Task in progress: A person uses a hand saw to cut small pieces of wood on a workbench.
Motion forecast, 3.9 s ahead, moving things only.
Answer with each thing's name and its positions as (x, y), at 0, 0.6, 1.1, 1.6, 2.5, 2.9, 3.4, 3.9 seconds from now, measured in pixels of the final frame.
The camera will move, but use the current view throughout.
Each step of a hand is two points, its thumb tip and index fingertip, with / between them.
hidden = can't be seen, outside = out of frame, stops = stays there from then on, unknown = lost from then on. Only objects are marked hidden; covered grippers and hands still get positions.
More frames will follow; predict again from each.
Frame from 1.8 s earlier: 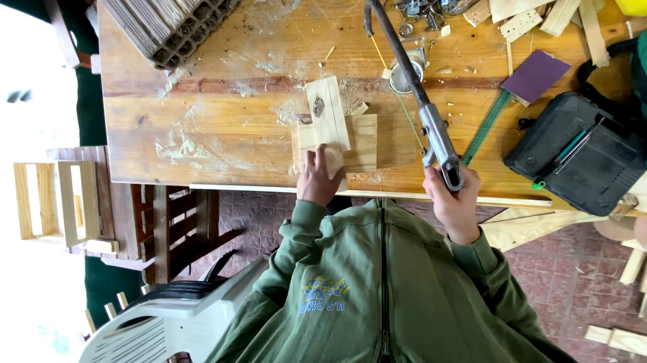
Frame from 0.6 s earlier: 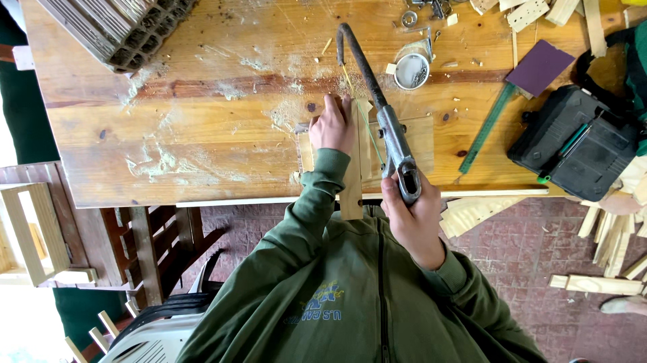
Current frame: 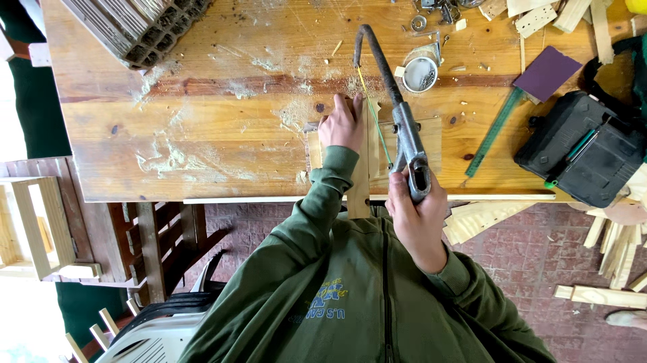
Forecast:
hacksaw with metal handle: (395, 111) (385, 99) (381, 88) (381, 79) (368, 74) (364, 75) (364, 77) (376, 84)
right hand: (397, 172)/(392, 186) (380, 154)/(379, 163) (374, 134)/(376, 142) (393, 110)/(377, 118) (374, 102)/(366, 114) (362, 107)/(364, 114) (367, 109)/(363, 116) (385, 121)/(374, 131)

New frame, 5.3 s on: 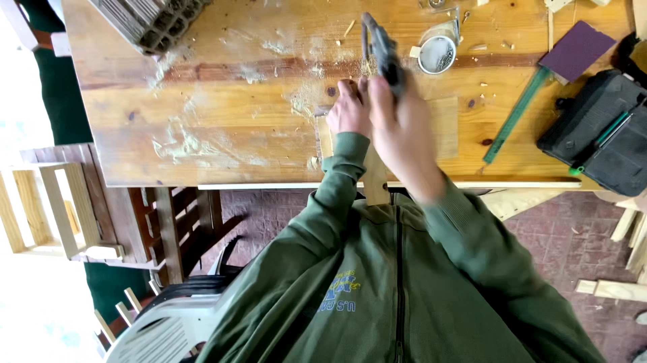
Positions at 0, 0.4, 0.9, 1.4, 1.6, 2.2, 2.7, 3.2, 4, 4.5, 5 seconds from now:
hacksaw with metal handle: (381, 50) (391, 66) (389, 65) (397, 56) (395, 48) (385, 52) (392, 57) (380, 40) (368, 21) (377, 10) (539, 53)
pale wooden plank with knots: (374, 149) (376, 149) (376, 148) (378, 144) (378, 142) (375, 139) (373, 145) (374, 142) (379, 141) (382, 138) (352, 147)
left hand: (363, 81)/(352, 94) (364, 83)/(353, 95) (365, 84)/(354, 95) (364, 78)/(354, 91) (363, 79)/(354, 90) (367, 77)/(361, 91) (372, 80)/(359, 91) (366, 80)/(355, 88) (358, 78)/(351, 92) (364, 79)/(357, 93) (345, 70)/(362, 92)
right hand: (375, 83)/(374, 85) (388, 104)/(391, 117) (391, 98)/(391, 110) (399, 81)/(403, 108) (398, 75)/(403, 105) (393, 89)/(388, 104) (396, 89)/(390, 105) (380, 40)/(382, 72) outside outside (550, 130)/(544, 130)

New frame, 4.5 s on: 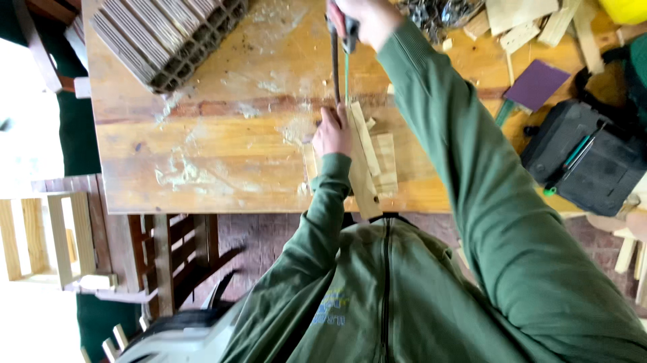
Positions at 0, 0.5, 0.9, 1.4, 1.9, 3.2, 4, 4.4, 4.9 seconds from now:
hacksaw with metal handle: (343, 48) (465, 74) (512, 128) (506, 139) (483, 141) (416, 144) (376, 102) (350, 97) (357, 109)
pale wooden plank with knots: (360, 159) (330, 166) (338, 179) (343, 182) (356, 159) (355, 150) stops
left hand: (341, 107)/(336, 120) (320, 98)/(339, 118) (329, 116)/(350, 125) (348, 181)/(349, 160) (361, 151)/(368, 144) (370, 180)/(342, 151) (351, 124)/(341, 133) stops
right hand: outside/(339, 17) (482, 135)/(484, 138) (521, 189)/(524, 219) (513, 200)/(516, 226) (496, 202)/(501, 225) (431, 191)/(432, 203) (394, 132)/(387, 135) (349, 112)/(347, 116) (348, 121)/(349, 130)

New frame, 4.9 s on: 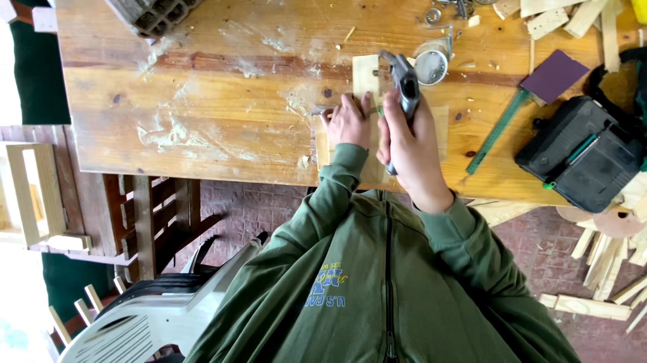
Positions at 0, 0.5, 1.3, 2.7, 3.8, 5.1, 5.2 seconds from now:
hacksaw with metal handle: (401, 81) (399, 69) (403, 78) (414, 65) (406, 57) (415, 82) (410, 80)
right hand: (391, 93)/(385, 103) (397, 70)/(393, 87) (398, 96)/(393, 103) (434, 72)/(407, 83) (395, 59)/(383, 76) (405, 88)/(386, 96) (399, 94)/(385, 99)

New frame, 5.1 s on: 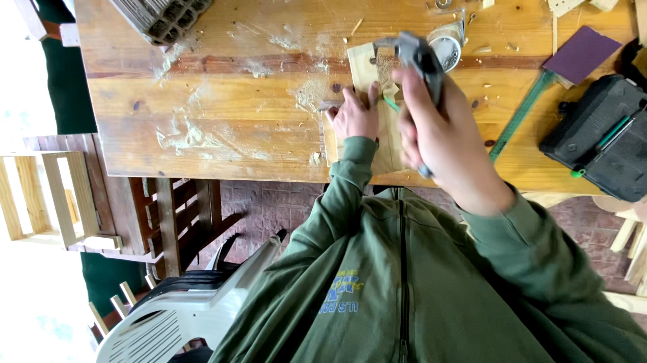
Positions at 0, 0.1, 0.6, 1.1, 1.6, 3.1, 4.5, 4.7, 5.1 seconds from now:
hacksaw with metal handle: (412, 63) (408, 60) (407, 55) (395, 60) (413, 51) (413, 37) (406, 44) (408, 54) outside
pale wooden plank with knots: (374, 109) (371, 103) (370, 101) (368, 98) (370, 96) (376, 95) stops
left hand: (374, 82)/(358, 99) (375, 81)/(358, 99) (373, 79)/(356, 93) (376, 79)/(358, 89) (377, 78)/(355, 86) (376, 75)/(366, 94) (375, 76)/(362, 93) stops
right hand: (401, 70)/(384, 79) (396, 76)/(384, 83) (394, 73)/(389, 79) (384, 75)/(381, 80) (398, 108)/(419, 75) (424, 51)/(398, 75) (412, 69)/(397, 92) (423, 89)/(404, 113) outside

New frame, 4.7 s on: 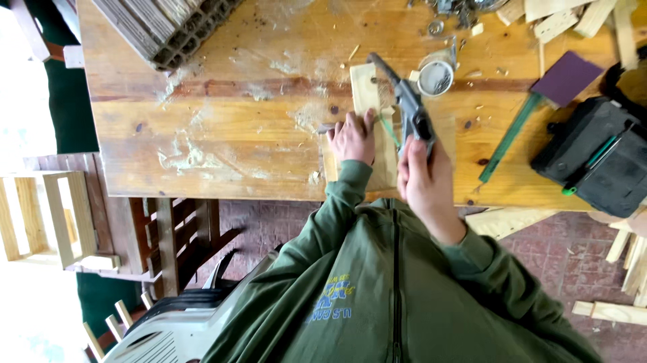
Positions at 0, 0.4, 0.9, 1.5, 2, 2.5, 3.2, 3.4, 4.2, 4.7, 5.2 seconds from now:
hacksaw with metal handle: (404, 103) (400, 45) (471, 49) (506, 104) (524, 150) (513, 144) (501, 123) (502, 122) (514, 126) (522, 125) (521, 125)
pale wooden plank with knots: (373, 127) (374, 127) (380, 132) (381, 126) (381, 156) (389, 148) (386, 148) (386, 148) (386, 148) (389, 151) (376, 156)
thin metal file: (325, 129) (325, 129) (325, 129) (325, 129) (325, 129) hidden hidden hidden (369, 126) (345, 132) (345, 132)
left hand: (374, 113)/(361, 127) (373, 114)/(361, 129) (386, 120)/(368, 103) (397, 151)/(374, 120) (384, 165)/(375, 146) (404, 138)/(380, 134) (391, 139)/(387, 125) (388, 138)/(386, 127) (368, 123)/(364, 125) (397, 174)/(376, 131) (386, 148)/(385, 138)
right hand: (419, 135)/(402, 155) (398, 12)/(395, 52) (488, 35)/(490, 60) (527, 135)/(535, 152) (552, 208)/(568, 227) (541, 206)/(541, 229) (526, 190)/(519, 204) (529, 188)/(521, 203) (545, 186)/(542, 203) (548, 190)/(542, 203) (539, 194)/(531, 206)

